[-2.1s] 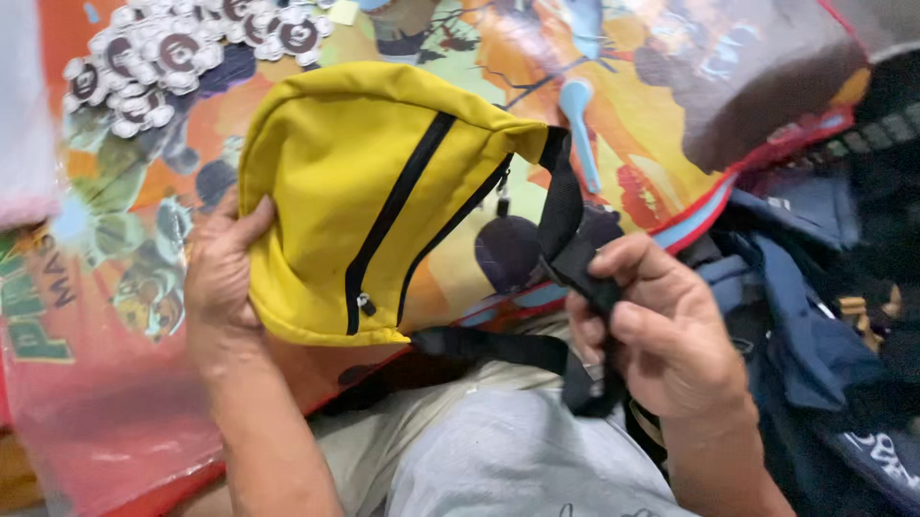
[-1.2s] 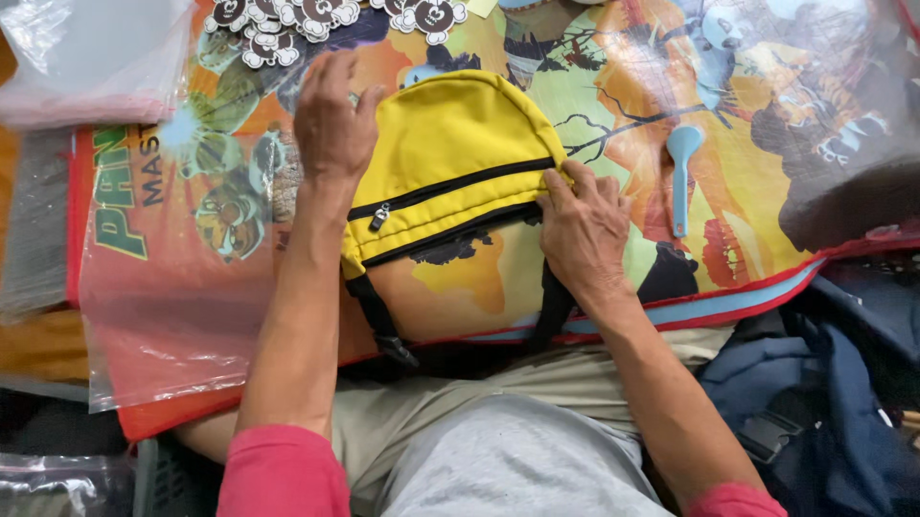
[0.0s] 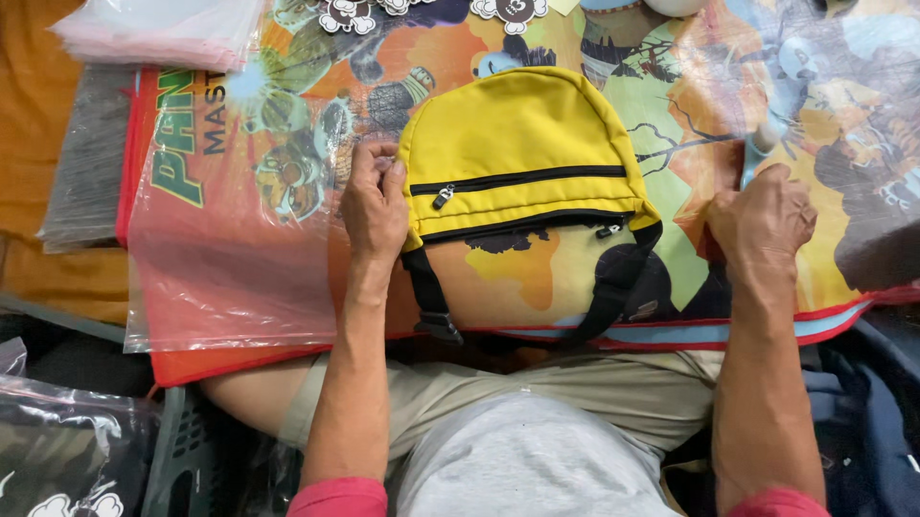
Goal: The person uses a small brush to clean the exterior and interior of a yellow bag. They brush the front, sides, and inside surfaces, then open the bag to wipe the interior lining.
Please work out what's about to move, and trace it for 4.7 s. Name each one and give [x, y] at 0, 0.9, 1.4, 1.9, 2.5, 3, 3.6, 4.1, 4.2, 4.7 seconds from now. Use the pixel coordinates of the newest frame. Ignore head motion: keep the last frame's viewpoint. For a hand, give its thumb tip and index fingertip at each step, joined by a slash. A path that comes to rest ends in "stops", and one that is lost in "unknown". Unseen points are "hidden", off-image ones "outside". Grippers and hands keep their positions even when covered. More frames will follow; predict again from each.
small light blue brush: [756, 155] [514, 158] [423, 203] [667, 167] [565, 208] [477, 203] [454, 107] [568, 79] [571, 77] [538, 72]
left hand: [395, 164]/[394, 155] [404, 194]/[398, 154] [402, 190]/[398, 148] [404, 184]/[407, 163] [406, 188]/[412, 166] [391, 182]/[384, 151] [400, 191]/[417, 168] [428, 97]/[426, 107] [431, 92]/[429, 105] [427, 106]/[439, 101]
right hand: [733, 197]/[770, 184] [540, 180]/[508, 157] [455, 223]/[425, 201] [681, 195]/[667, 160] [593, 234]/[560, 201] [511, 225]/[483, 194] [478, 126]/[452, 106] [585, 106]/[577, 80] [587, 105]/[579, 80] [562, 97]/[539, 71]

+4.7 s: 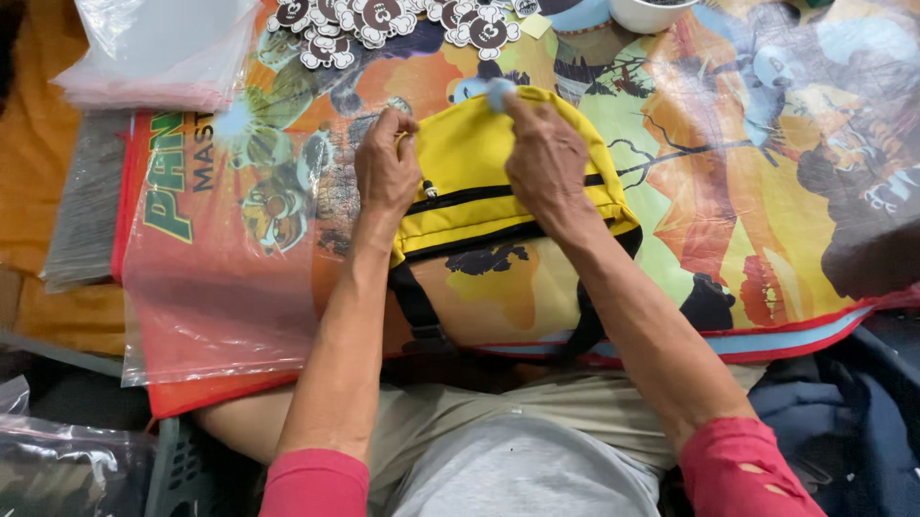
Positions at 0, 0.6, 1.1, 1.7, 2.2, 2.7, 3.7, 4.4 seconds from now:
small light blue brush: [503, 99] [564, 119] [601, 139] [604, 159] [595, 156] [431, 191] [473, 179] [483, 174]
left hand: [403, 135]/[414, 130] [417, 136]/[431, 133] [407, 128]/[433, 137] [417, 124]/[434, 136] [457, 138]/[458, 120] [407, 109]/[456, 117] [386, 106]/[448, 113] [381, 250]/[390, 226]
right hand: [532, 121]/[508, 97] [584, 146]/[567, 124] [620, 157]/[601, 149] [626, 181]/[607, 160] [611, 168]/[603, 153] [433, 252]/[430, 198] [492, 202]/[480, 175] [504, 187]/[492, 172]

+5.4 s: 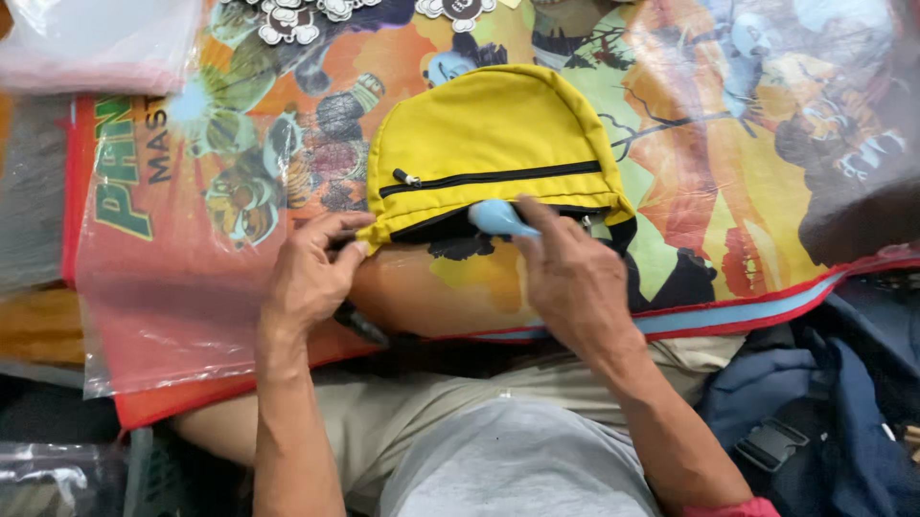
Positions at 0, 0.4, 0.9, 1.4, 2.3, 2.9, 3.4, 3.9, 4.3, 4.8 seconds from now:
small light blue brush: [510, 224] [647, 207] [666, 168] [657, 186] [531, 178] [440, 173] [535, 92] [518, 183] [523, 222] [470, 232]
left hand: [368, 248]/[378, 220] [626, 233]/[644, 176] [619, 189]/[617, 163] [616, 170]/[617, 158] [607, 162]/[604, 154] [407, 188]/[357, 139] [413, 187]/[369, 150] [393, 175]/[378, 155] [381, 174]/[373, 155] [385, 173]/[375, 155]
right hand: [521, 235]/[516, 200] [634, 227]/[655, 214] [662, 185]/[683, 180] [674, 201]/[661, 186] [487, 289]/[468, 277] [451, 182]/[443, 170] [556, 98]/[553, 102] [537, 194]/[523, 178] [544, 244]/[524, 224] [491, 262]/[470, 240]

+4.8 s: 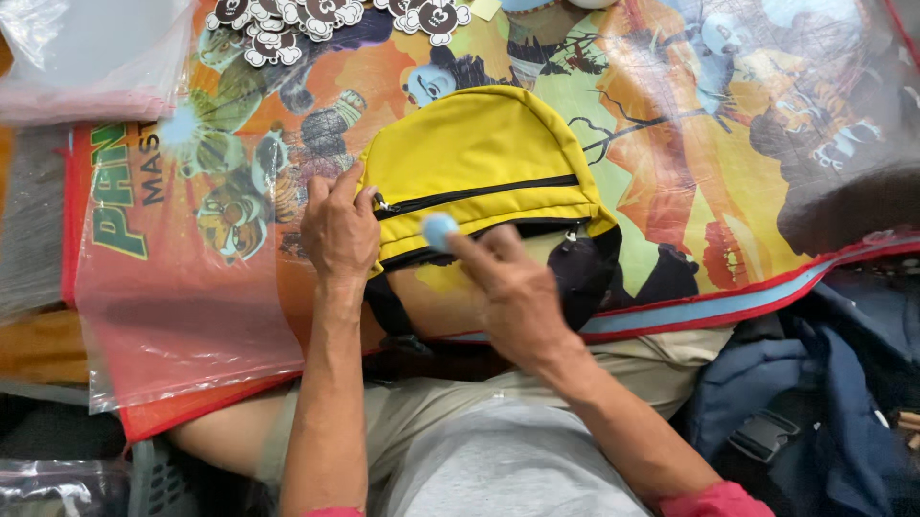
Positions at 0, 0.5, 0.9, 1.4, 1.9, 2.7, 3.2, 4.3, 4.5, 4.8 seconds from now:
yellow waist bag with black strap: [482, 172] [478, 170] [480, 165] [490, 171] [486, 173] [485, 168] [459, 181] [425, 177] [423, 199] [424, 213]
small light blue brush: [447, 237] [573, 188] [572, 181] [427, 250] [579, 224] [587, 215] [603, 163] [566, 182] [538, 206] [527, 234]
left hand: [367, 184]/[357, 167] [442, 212]/[436, 204] [449, 227]/[446, 229] [442, 203]/[443, 205] [442, 201]/[443, 206] [440, 204]/[439, 208] [534, 177]/[510, 198] [320, 204]/[319, 173] [341, 203]/[302, 181] [348, 220]/[303, 177]
right hand: [469, 264]/[448, 244] [586, 209]/[582, 186] [585, 204]/[581, 179] [450, 279]/[421, 254] [589, 244]/[582, 210] [588, 224]/[601, 199] [576, 181]/[587, 173] [530, 206]/[548, 191] [520, 219]/[556, 216] [516, 269]/[547, 242]

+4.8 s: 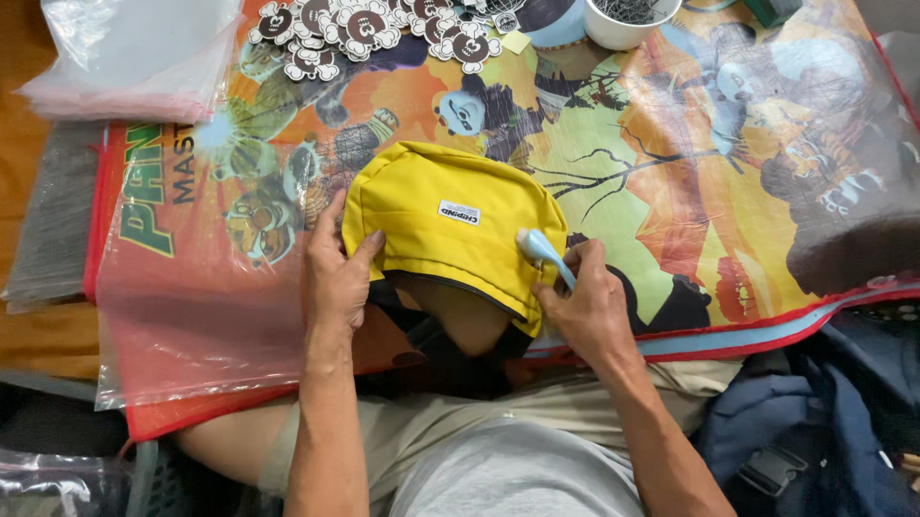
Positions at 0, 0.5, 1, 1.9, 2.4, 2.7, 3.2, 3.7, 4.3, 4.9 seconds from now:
yellow waist bag with black strap: [454, 230] [495, 160] [491, 162] [493, 155] [492, 156] [502, 152] [493, 154] [495, 158] [499, 159] [503, 157]
small light blue brush: [552, 257] [609, 136] [431, 209] [423, 116] [424, 130] [425, 140] [541, 85] [578, 130] [621, 149] [590, 153]
left hand: [380, 232]/[340, 188] [403, 210]/[372, 162] [418, 235]/[384, 213] [450, 181]/[419, 141] [466, 195]/[403, 127] [467, 195]/[372, 115] [473, 205]/[375, 114] [475, 204]/[382, 114] [474, 205]/[400, 124] [477, 207]/[419, 133]
right hand: [540, 290]/[571, 265] [606, 158]/[626, 145] [446, 222]/[432, 210] [432, 135]/[424, 123] [632, 102]/[621, 96] [437, 159]/[425, 141] [552, 105]/[539, 95] [592, 147]/[581, 133] [627, 172]/[614, 159] [597, 168]/[591, 156]

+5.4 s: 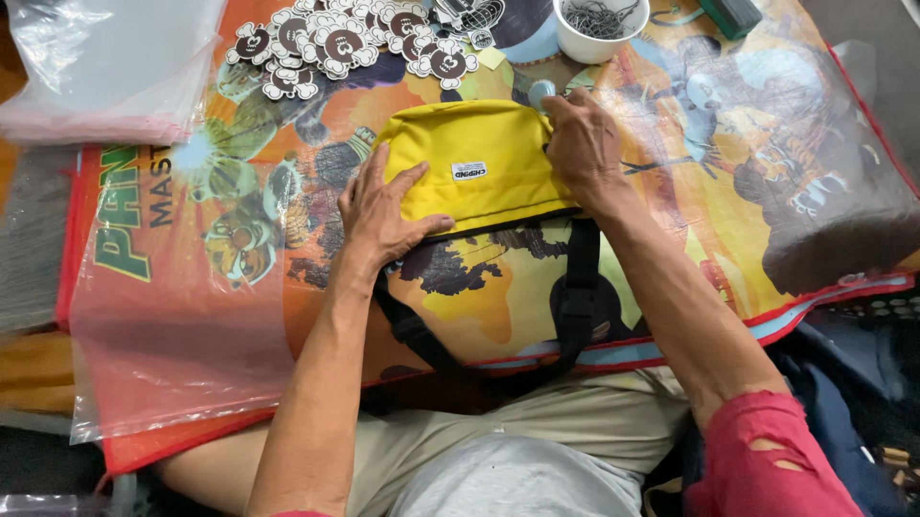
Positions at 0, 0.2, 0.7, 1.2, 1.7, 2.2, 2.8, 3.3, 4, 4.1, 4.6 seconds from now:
yellow waist bag with black strap: [479, 168] [476, 168] [479, 169] [483, 171] [486, 171] [491, 172] [486, 184] [503, 184] [491, 185] stops
small light blue brush: [545, 98] [546, 141] [424, 207] [588, 186] [425, 227] [617, 175] [521, 167] [434, 144] [491, 101] [512, 105] [565, 100]
left hand: [452, 222]/[424, 164] [456, 219]/[423, 165] [451, 236]/[381, 139] [453, 245]/[408, 161] [420, 184]/[403, 155] [444, 193]/[413, 163] [426, 155]/[407, 116] [414, 152]/[411, 162] [448, 153]/[446, 119] [440, 153]/[451, 119] [484, 124]/[489, 126]
right hand: [567, 119]/[545, 101] [566, 155]/[544, 148] [439, 221]/[429, 215] [613, 199]/[595, 191] [446, 245]/[417, 237] [629, 197]/[618, 180] [540, 183]/[530, 166] [450, 155]/[437, 144] [502, 116]/[500, 92] [521, 120]/[518, 99] [551, 114]/[553, 116]

